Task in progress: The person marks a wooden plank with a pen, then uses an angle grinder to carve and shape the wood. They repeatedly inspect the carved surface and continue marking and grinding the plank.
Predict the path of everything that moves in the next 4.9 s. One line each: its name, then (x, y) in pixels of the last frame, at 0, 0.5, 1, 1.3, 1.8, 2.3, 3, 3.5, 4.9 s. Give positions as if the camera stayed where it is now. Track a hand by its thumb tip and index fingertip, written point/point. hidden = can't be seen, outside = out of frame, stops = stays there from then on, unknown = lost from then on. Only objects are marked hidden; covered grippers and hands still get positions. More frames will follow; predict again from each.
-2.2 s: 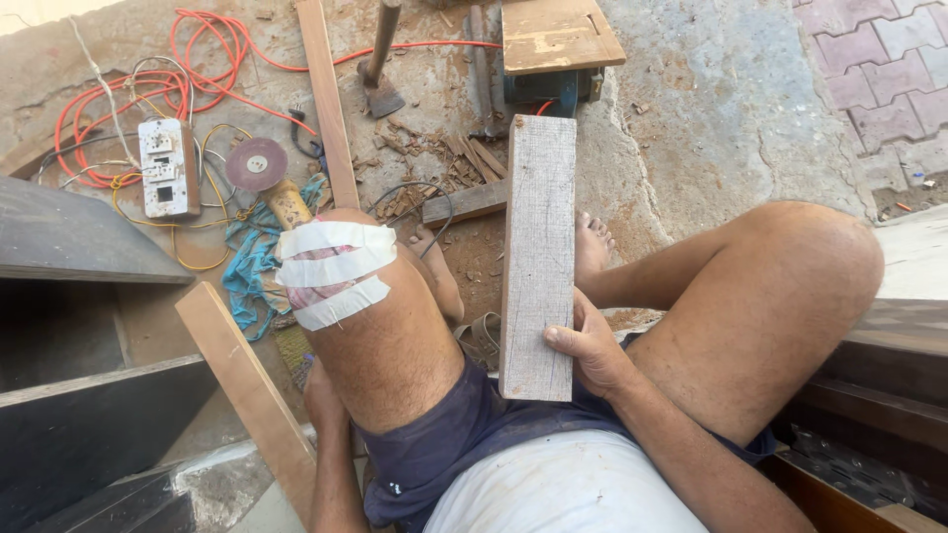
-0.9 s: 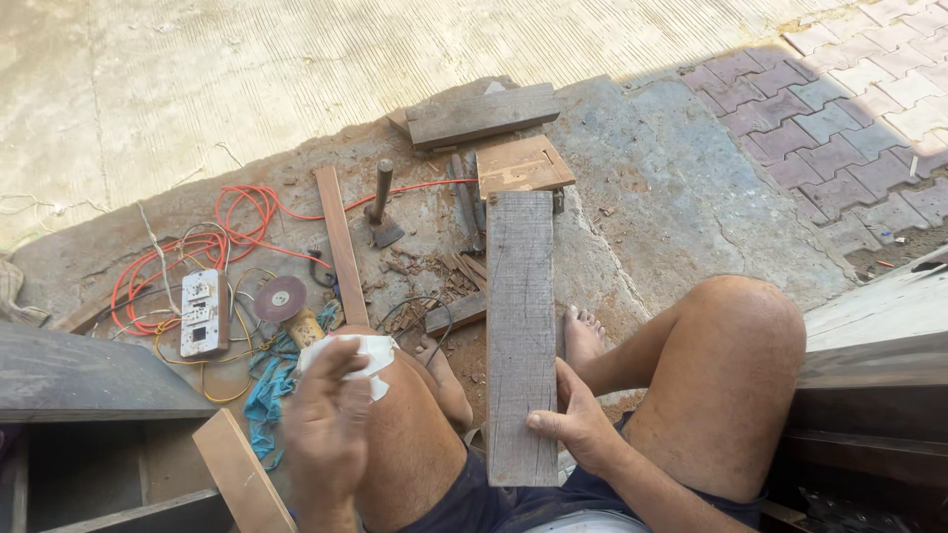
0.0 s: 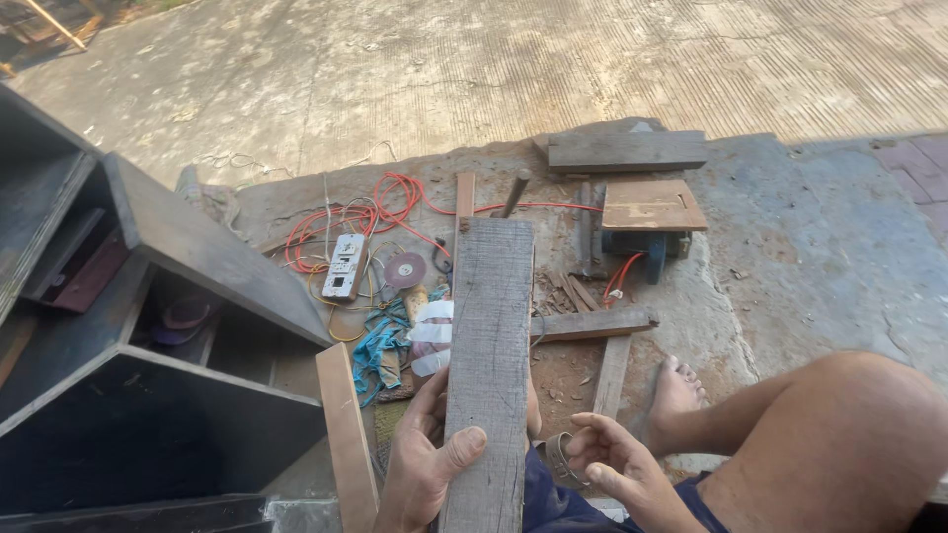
wide grey wooden plank: (489, 382) (427, 400) (408, 411) (436, 420) (452, 425) (481, 424) (506, 416) (532, 417) (543, 420)
left hand: (476, 433)/(461, 370) (416, 462)/(403, 392) (395, 465)/(393, 411) (428, 493)/(425, 428) (449, 496)/(438, 430) (475, 478)/(464, 423) (484, 447)/(501, 418) (505, 443)/(510, 402) (522, 457)/(507, 405)
right hand: (590, 469)/(574, 421) (628, 450)/(621, 409) (580, 407)/(574, 374) (480, 366)/(481, 330) (503, 365)/(487, 345) (560, 363)/(536, 354) (584, 342)/(564, 344) (597, 346)/(583, 346) (650, 253)/(649, 243)

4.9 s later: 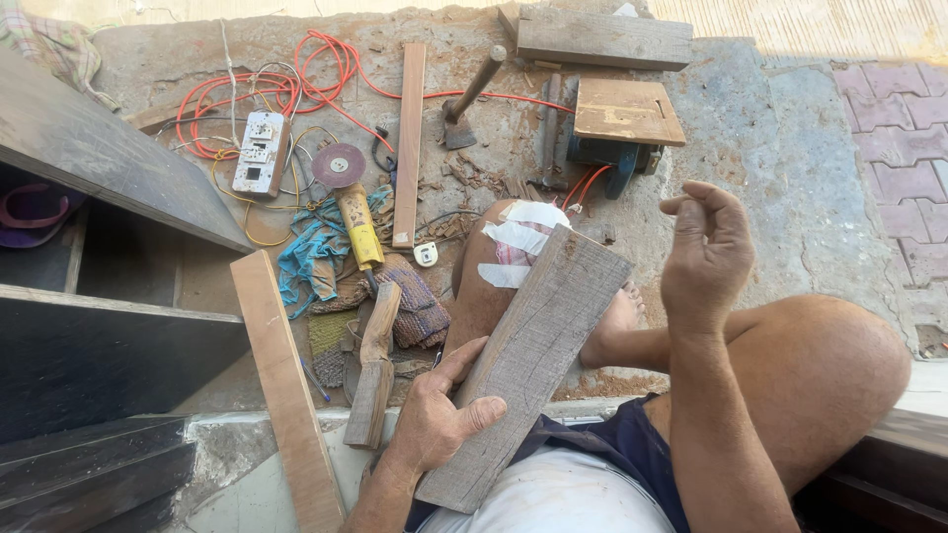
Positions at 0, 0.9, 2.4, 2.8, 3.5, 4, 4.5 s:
wide grey wooden plank: (526, 367) (521, 374) (496, 345) (468, 330) (460, 324) (411, 322) (457, 269)
left hand: (506, 410)/(483, 346) (506, 408)/(481, 346) (462, 400)/(456, 329) (461, 393)/(416, 327) (450, 366)/(411, 309) (414, 353)/(381, 309) (455, 286)/(431, 260)
right hand: (685, 198)/(684, 185) (611, 222)/(606, 217) (646, 259)/(646, 243) (657, 254)/(654, 239) (659, 248)/(658, 233) (726, 228)/(723, 221) (641, 210)/(642, 207)

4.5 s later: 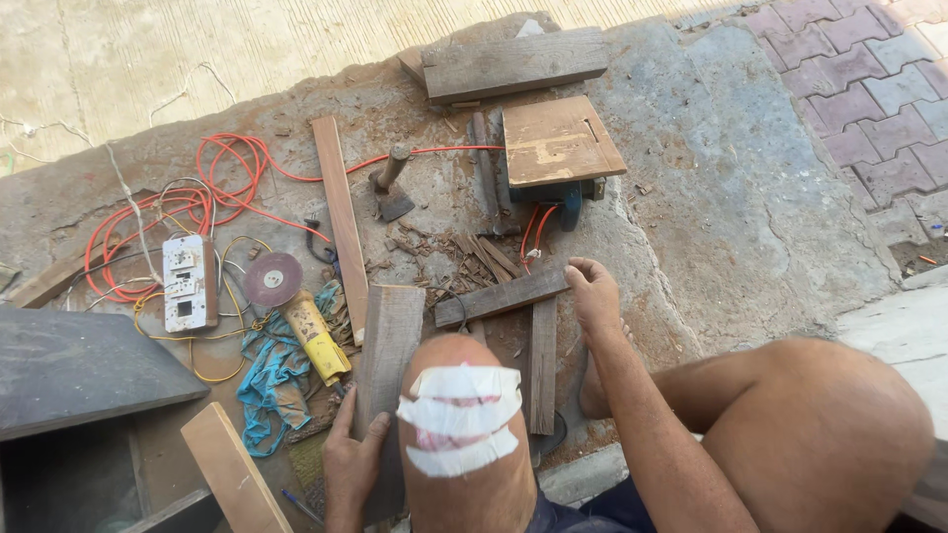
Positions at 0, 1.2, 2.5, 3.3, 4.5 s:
wide grey wooden plank: (385, 388) (414, 379) stops
blue circular saw with plywood top: (560, 151) (542, 194) (545, 217) (547, 221) (543, 212)
left hand: (384, 419)/(352, 390) (454, 277)/(439, 265) (557, 239)/(547, 224) (555, 225)/(554, 234) (547, 225)/(542, 229)
right hand: (568, 269)/(570, 262) (544, 246)/(552, 238) (560, 322)/(571, 324) (567, 333)/(585, 339) (542, 156)/(538, 167)

